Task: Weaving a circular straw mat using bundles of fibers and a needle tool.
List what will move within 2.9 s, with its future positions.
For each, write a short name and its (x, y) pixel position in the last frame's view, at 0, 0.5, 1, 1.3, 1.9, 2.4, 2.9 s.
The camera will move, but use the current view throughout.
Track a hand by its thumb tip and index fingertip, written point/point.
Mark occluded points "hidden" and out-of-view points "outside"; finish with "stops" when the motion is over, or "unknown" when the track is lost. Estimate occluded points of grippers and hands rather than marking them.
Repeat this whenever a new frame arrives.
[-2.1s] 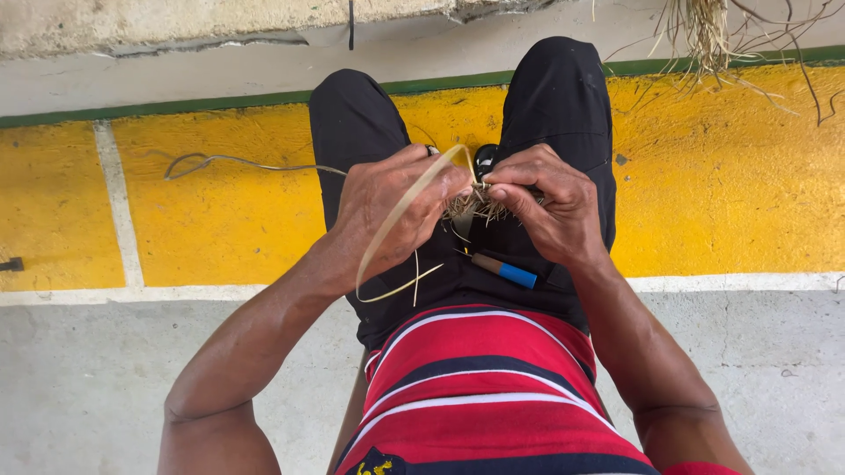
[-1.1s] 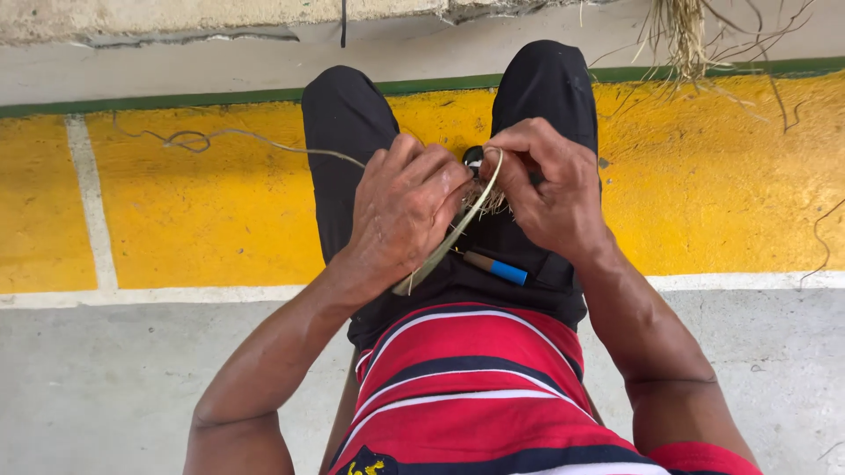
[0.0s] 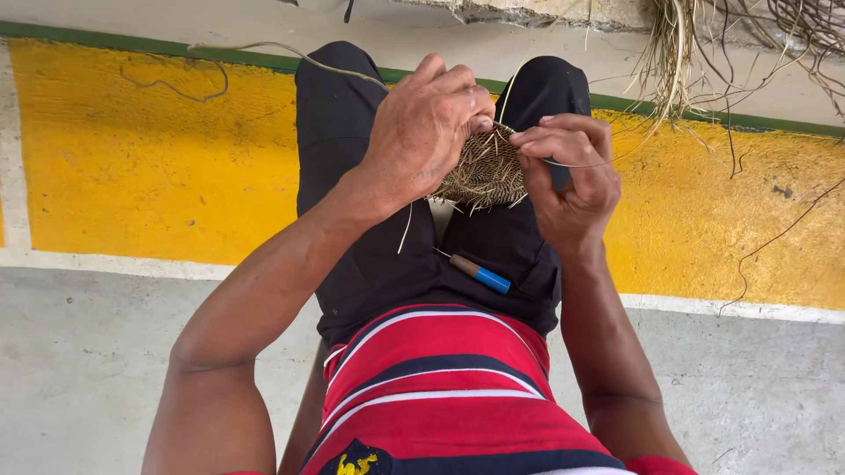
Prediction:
round woven straw mat: (481, 166) (481, 169) (513, 213) (511, 226) (510, 227) stops
long pale weaving fiber strand: (581, 164) (646, 91) (680, 214) (662, 316) (590, 203) (584, 243) (565, 240)
left hand: (490, 122)/(484, 118) (493, 119)/(481, 118) (505, 179)/(505, 174) (507, 201)/(500, 189) (501, 203)/(507, 194) (499, 201)/(499, 196) (504, 195)/(497, 188)
right hand: (519, 147)/(528, 149) (505, 138)/(511, 134) (531, 150)/(521, 144) (518, 194)/(508, 190) (550, 188)/(535, 166) (515, 216)/(513, 204) (509, 215)/(512, 203)

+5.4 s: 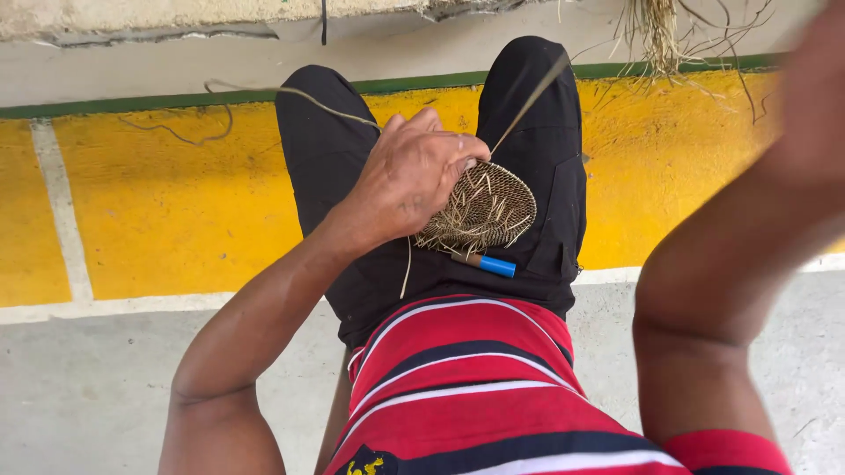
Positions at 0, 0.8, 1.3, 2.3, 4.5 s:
round woven straw mat: (478, 207) (469, 205) (472, 210) (496, 219) (485, 214)
long pale weaving fiber strand: (539, 92) (669, 93) (623, 125) (533, 191) hidden
left hand: (469, 161)/(485, 157) (468, 159)/(487, 147) (465, 170)/(487, 153) (479, 204)/(479, 188) (462, 176)/(476, 167)
right hand: outside (490, 176)/(501, 167) (484, 185)/(489, 173) (498, 169)/(496, 165) unknown

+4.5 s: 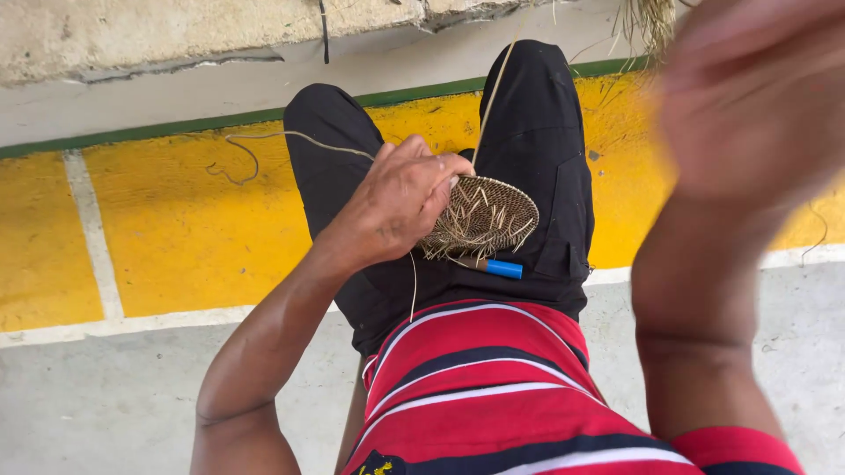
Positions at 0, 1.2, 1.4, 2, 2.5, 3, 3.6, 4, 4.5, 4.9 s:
round woven straw mat: (481, 216) (471, 231) (503, 245) (483, 227) (498, 235) (486, 223) (470, 213) stops
long pale weaving fiber strand: hidden (625, 202) (568, 361) (506, 209) (471, 135) (496, 101) (530, 56) (566, 65) (594, 79) (578, 110)
left hand: (455, 182)/(470, 171) (457, 210)/(482, 176) (461, 255)/(495, 222) (465, 220)/(487, 187) (474, 223)/(498, 204) (465, 189)/(473, 166) (455, 174)/(474, 157) (457, 176)/(474, 158) stops

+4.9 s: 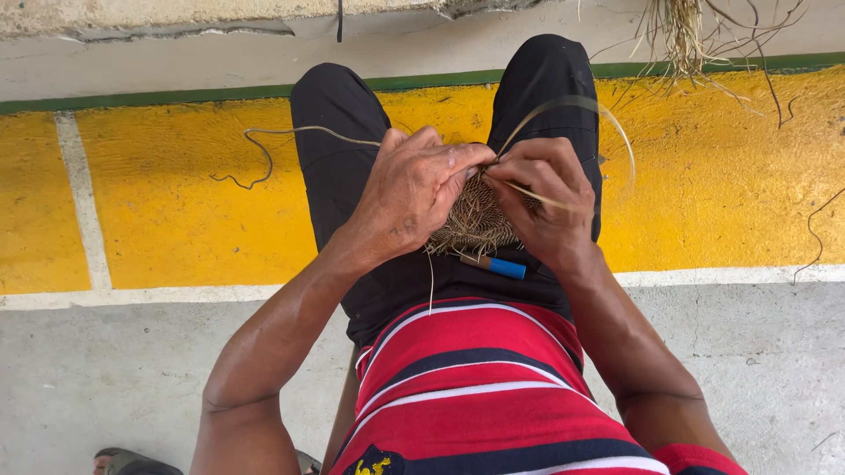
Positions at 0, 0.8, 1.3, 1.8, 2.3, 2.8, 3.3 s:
round woven straw mat: (475, 214) (494, 225) (499, 219) (497, 223) (492, 228) (480, 213) (468, 211)
long pale weaving fiber strand: (601, 112) (515, 275) (497, 223) (497, 193) (439, 29) (510, 58) (585, 51)
left hand: (471, 175)/(490, 152) (471, 203)/(494, 187) (475, 198)/(497, 185) (471, 190)/(491, 178) (474, 182)/(486, 169) (458, 168)/(478, 156) (458, 167)/(477, 154)
right hand: (489, 182)/(498, 173) (483, 184)/(474, 181) (489, 141)/(490, 154) (494, 135)/(484, 134) (498, 26)/(513, 58) (559, 133)/(598, 93) (501, 170)/(508, 165)

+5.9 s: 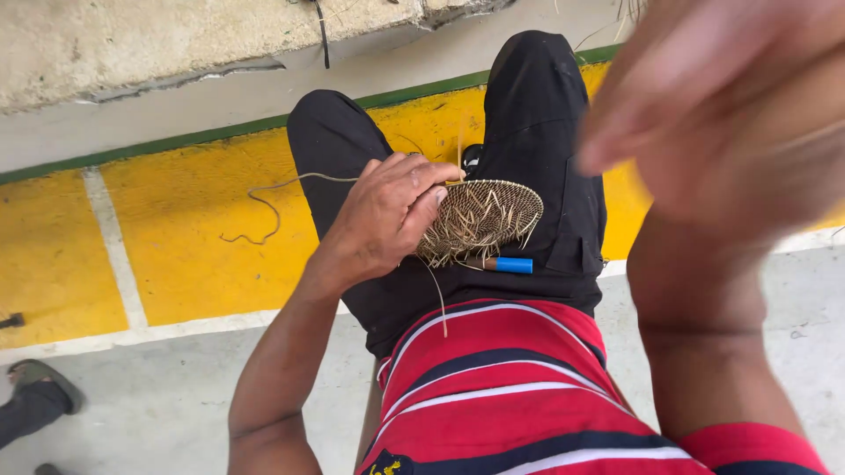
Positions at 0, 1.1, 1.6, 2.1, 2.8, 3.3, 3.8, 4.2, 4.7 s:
round woven straw mat: (479, 219) (463, 221) (459, 223) (467, 235) (497, 245) (503, 234) (482, 218) (460, 217) (457, 219)
long pale weaving fiber strand: (461, 145) (524, 80) (527, 107) (564, 241) (462, 195) (482, 178) (537, 96) (524, 53) (517, 105)
left hand: (440, 194)/(455, 172) (442, 188)/(456, 167) (444, 191)/(457, 169) (455, 215)/(467, 183) (472, 249)/(473, 235) (473, 228)/(477, 217) (451, 192)/(463, 177) (441, 184)/(457, 163) (442, 181)/(456, 162)
right hand: (620, 10)/outside (476, 187)/(479, 179) (469, 191)/(471, 182) (489, 217)/(484, 199) (481, 148)/(469, 140) (481, 23)/(481, 48) outside (483, 181)/(487, 172) (470, 188)/(473, 182)

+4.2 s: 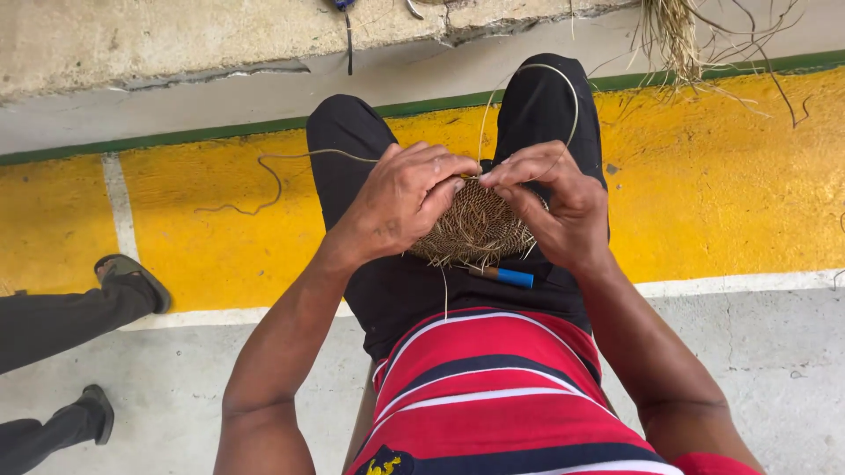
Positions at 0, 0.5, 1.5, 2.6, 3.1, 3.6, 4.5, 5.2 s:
round woven straw mat: (473, 220) (469, 222) (485, 231) (494, 224) (476, 223) (469, 225) (489, 231) (498, 232)
long pale weaving fiber strand: (548, 67) (537, 116) (556, 270) (492, 102) (529, 38) (546, 111) (505, 240) (502, 162)
left hand: (457, 186)/(474, 168) (458, 184)/(473, 167) (474, 218)/(494, 195) (473, 194)/(482, 174) (459, 185)/(474, 172) (462, 182)/(476, 168) (469, 206)/(489, 187) (474, 211)/(494, 196)
right hand: (498, 187)/(503, 178) (485, 193)/(489, 186) (489, 185)/(481, 177) outside (516, 182)/(541, 147) (490, 198)/(494, 190) (486, 175)/(479, 172) (519, 55)/(502, 66)

